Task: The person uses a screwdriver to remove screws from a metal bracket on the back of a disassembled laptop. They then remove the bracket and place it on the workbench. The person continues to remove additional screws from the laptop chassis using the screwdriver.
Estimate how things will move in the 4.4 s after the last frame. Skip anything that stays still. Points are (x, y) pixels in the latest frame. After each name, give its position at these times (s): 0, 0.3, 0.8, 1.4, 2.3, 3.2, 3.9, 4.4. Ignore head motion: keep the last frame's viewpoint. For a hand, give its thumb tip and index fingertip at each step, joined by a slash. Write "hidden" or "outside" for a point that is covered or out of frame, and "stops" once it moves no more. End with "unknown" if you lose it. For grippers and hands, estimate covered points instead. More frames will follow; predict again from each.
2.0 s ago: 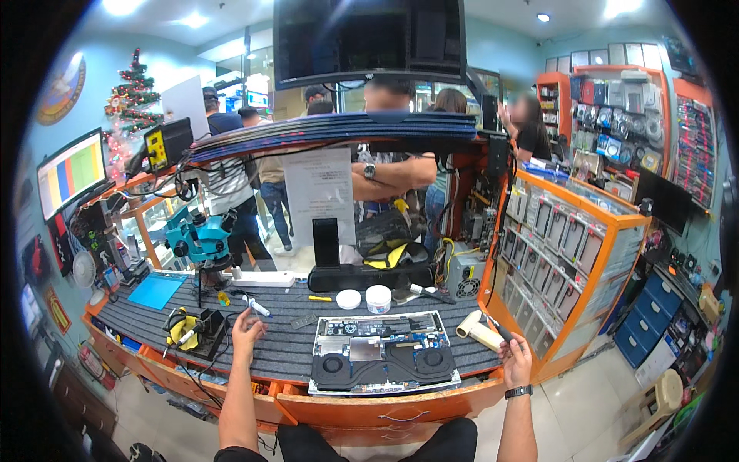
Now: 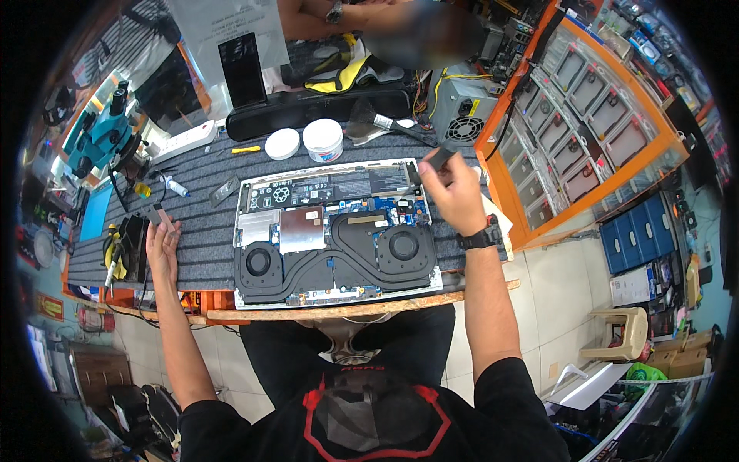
dark gray-handled screwdriver: (439, 161) (465, 155) (403, 188) (388, 197) (413, 192) (410, 198) (451, 179) (382, 188)
small flat metal bracket: (157, 218) (161, 218) (160, 213) (163, 215) (165, 215) (163, 215) (164, 216) (174, 216)
right hand: (420, 168)/(428, 161) (448, 159)/(449, 157) (412, 201)/(410, 195) (399, 206)/(398, 202) (421, 204)/(415, 196) (418, 210)/(402, 201) (444, 191)/(434, 182) (379, 215)/(374, 182)

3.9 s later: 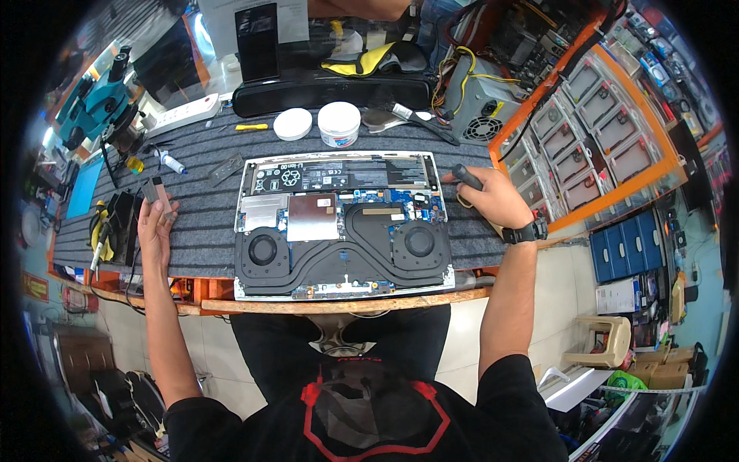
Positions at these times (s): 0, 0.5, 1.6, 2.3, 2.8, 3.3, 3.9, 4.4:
dark gray-handled screwdriver: (468, 178) (404, 181) (185, 244) (196, 232) stops
small flat metal bracket: (156, 193) (167, 194) (162, 189) (159, 192) (160, 189) (156, 191) (168, 187) (173, 224)
left hand: (158, 202)/(159, 190) (167, 203)/(167, 188) (162, 200)/(166, 185) (159, 203)/(161, 189) (158, 199)/(161, 186) (156, 202)/(159, 187) (164, 199)/(162, 181) (183, 218)/(160, 177)
right hand: (461, 189)/(450, 178) (401, 208)/(395, 173) (197, 241)/(198, 237) (471, 236)/(476, 245) (450, 246)/(453, 234) (363, 289)/(356, 274) (474, 237)/(479, 245) (466, 237)/(469, 230)

